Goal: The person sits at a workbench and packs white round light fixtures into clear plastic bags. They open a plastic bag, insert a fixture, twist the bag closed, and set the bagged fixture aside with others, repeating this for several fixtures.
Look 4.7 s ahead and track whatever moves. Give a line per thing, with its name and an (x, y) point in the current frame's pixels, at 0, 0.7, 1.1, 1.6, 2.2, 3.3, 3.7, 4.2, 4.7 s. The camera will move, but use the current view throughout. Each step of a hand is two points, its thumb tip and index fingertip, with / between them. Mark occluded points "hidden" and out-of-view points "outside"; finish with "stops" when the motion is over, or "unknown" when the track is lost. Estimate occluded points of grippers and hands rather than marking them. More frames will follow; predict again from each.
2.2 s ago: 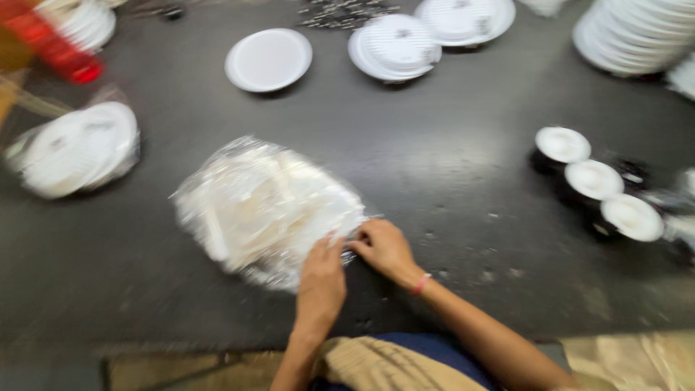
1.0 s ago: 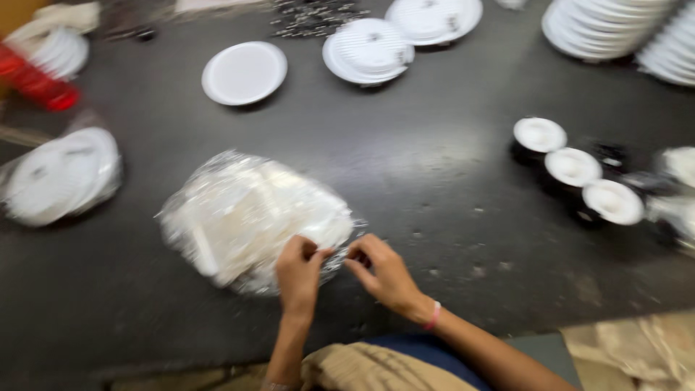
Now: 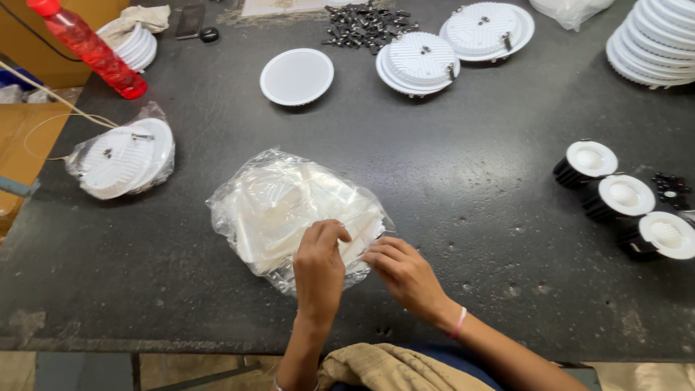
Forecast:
small white spotlight with black finned body: (587, 163) (587, 163) (578, 162) (494, 231) (464, 241) (439, 229) (426, 222) (404, 201) (394, 194)
small clear plastic bag: hidden (445, 205) (401, 197) (413, 195) (417, 204) (423, 209) (416, 202) (403, 198) (400, 205)
left hand: (333, 236)/(340, 230) (418, 236)/(454, 215) (404, 215)/(420, 198) (420, 223)/(447, 199) (440, 257)/(464, 221) (438, 261)/(452, 234) (410, 242)/(404, 241) (409, 253)/(410, 248) (392, 257)/(389, 229)
right hand: (374, 268)/(366, 256) (553, 166)/(583, 143) (554, 171)/(576, 134) (509, 239)/(496, 212) (455, 257)/(477, 231) (446, 246)/(449, 239) (427, 249)/(432, 225) (415, 241)/(420, 204) (416, 241)/(405, 202)

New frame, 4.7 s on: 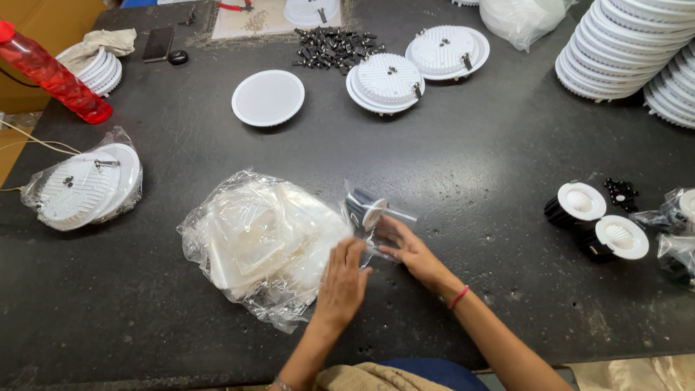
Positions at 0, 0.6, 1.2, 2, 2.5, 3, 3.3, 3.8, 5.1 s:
small white spotlight with black finned body: (367, 210) (379, 203) (401, 267) (420, 300) (414, 290) (422, 291) (429, 290) (417, 286) (392, 266)
small clear plastic bag: (375, 219) (388, 208) (401, 257) (423, 308) (416, 281) (427, 281) (433, 295) (427, 282) (407, 258)
left hand: (369, 273)/(365, 245) (375, 213)/(382, 203) (374, 260)/(375, 262) (406, 301)/(401, 277) (423, 321)/(404, 280) (419, 315)/(411, 310) (446, 335)/(448, 333) (383, 295)/(387, 280) (373, 271)/(384, 245)
right hand: (392, 255)/(380, 216) (464, 269)/(453, 256) (438, 252)/(420, 248) (457, 323)/(443, 286) (446, 329)/(427, 307) (446, 306)/(449, 292) (457, 318)/(435, 275) (428, 317)/(417, 260) (486, 290)/(511, 190)

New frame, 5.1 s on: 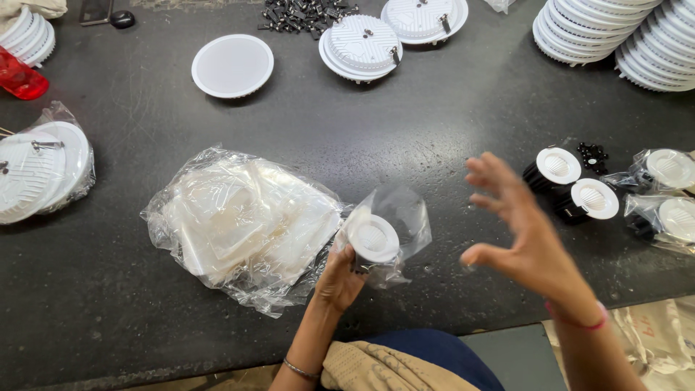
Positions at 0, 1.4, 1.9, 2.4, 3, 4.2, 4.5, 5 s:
small white spotlight with black finned body: (371, 241) (399, 252) (410, 247) stops
small clear plastic bag: (386, 232) (396, 243) (410, 242) (412, 245) (413, 246) (413, 251) stops
left hand: (351, 248)/(362, 221) (375, 263)/(371, 215) (382, 258)/(374, 251) (385, 254)/(388, 238) (395, 250)/(388, 238) (381, 249)/(387, 248) stops
right hand: (465, 260)/(490, 158) (420, 282)/(409, 236) (443, 237)/(436, 231) (447, 252)/(440, 242) (440, 253)/(433, 242) (449, 258)/(439, 258) (450, 257)/(429, 223) (447, 255)/(435, 259)

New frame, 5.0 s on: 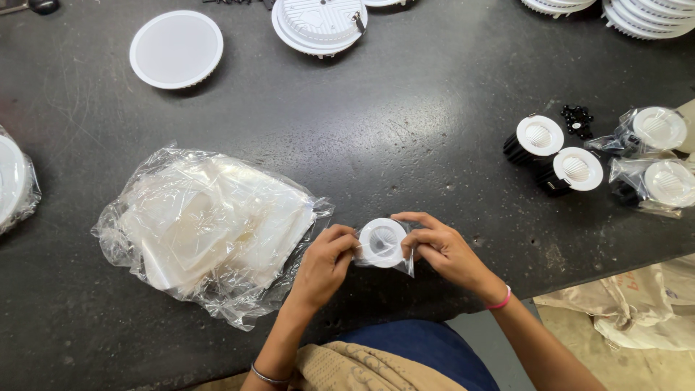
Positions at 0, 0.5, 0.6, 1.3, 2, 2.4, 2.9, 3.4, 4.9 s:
small white spotlight with black finned body: (382, 242) (382, 243) (382, 243) (382, 244) (379, 252) (388, 258) (386, 257) (386, 254) (520, 178)
small clear plastic bag: (387, 245) (386, 246) (385, 246) (385, 244) (382, 253) (388, 258) (386, 258) (386, 255) (515, 176)
left hand: (351, 249)/(356, 246) (359, 256)/(354, 251) (358, 254)/(355, 246) (358, 252)/(347, 241) (355, 254)/(345, 240) (362, 255)/(354, 239) (363, 257)/(355, 244) (362, 259)/(354, 248) (291, 264)/(283, 237)
right hand: (419, 246)/(406, 252) (420, 252)/(410, 250) (417, 254)/(410, 250) (413, 247)/(410, 227) (405, 251)/(400, 237) (413, 269)/(402, 242) (410, 268)/(398, 239) (412, 255)/(404, 245) (502, 198)/(533, 160)

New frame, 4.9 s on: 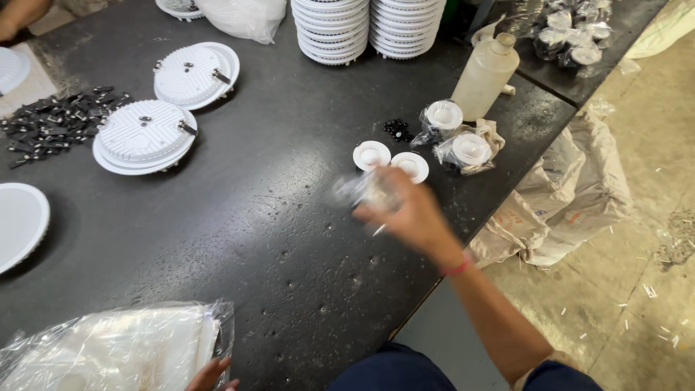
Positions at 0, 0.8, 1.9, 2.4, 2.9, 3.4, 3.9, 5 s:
small white spotlight with black finned body: (369, 193) (434, 155) (434, 171) hidden hidden hidden hidden (425, 157)
small clear plastic bag: (365, 193) (430, 152) (430, 172) hidden hidden hidden hidden (427, 161)
left hand: (233, 376)/(212, 353) (260, 376)/(256, 357) (269, 377)/(270, 356) outside outside/(140, 387) (177, 383)/(165, 378) (186, 385)/outside (182, 316)/(169, 358)
right hand: (362, 217)/(373, 175) (406, 182)/(430, 143) (426, 189)/(434, 162) (326, 225)/(309, 215) (207, 358)/(185, 365) (196, 355)/(193, 346) (202, 355)/(176, 342) (201, 363)/(193, 309)

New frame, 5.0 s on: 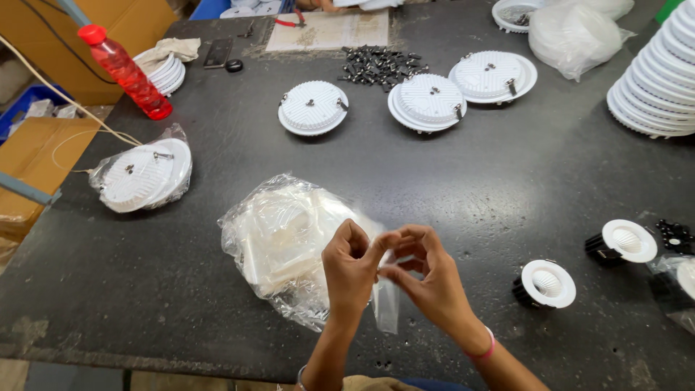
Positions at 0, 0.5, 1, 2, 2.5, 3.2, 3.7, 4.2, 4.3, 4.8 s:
small white spotlight with black finned body: (544, 286) (544, 286) (538, 282) (500, 305) (482, 297) (482, 307) (437, 276) (437, 268) (434, 268) (424, 249)
small clear plastic bag: (386, 291) (406, 250) (475, 277) (420, 259) (418, 273) (431, 266) (431, 256) (435, 249) (433, 249) (427, 250)
left hand: (394, 234)/(366, 253) (365, 258)/(388, 249) (456, 283)/(491, 264) (451, 280)/(475, 270) (441, 287)/(465, 271) (467, 303)/(482, 274) (468, 312)/(483, 279) (436, 304)/(415, 285) (437, 304)/(418, 293) (425, 305)/(423, 303)
right hand: (382, 274)/(399, 236) (434, 241)/(440, 239) (522, 302)/(532, 257) (518, 319)/(512, 290) (490, 316)/(500, 288) (453, 314)/(480, 284) (446, 327)/(454, 298) (446, 308)/(442, 281) (445, 305)/(441, 280) (435, 300)/(425, 259)

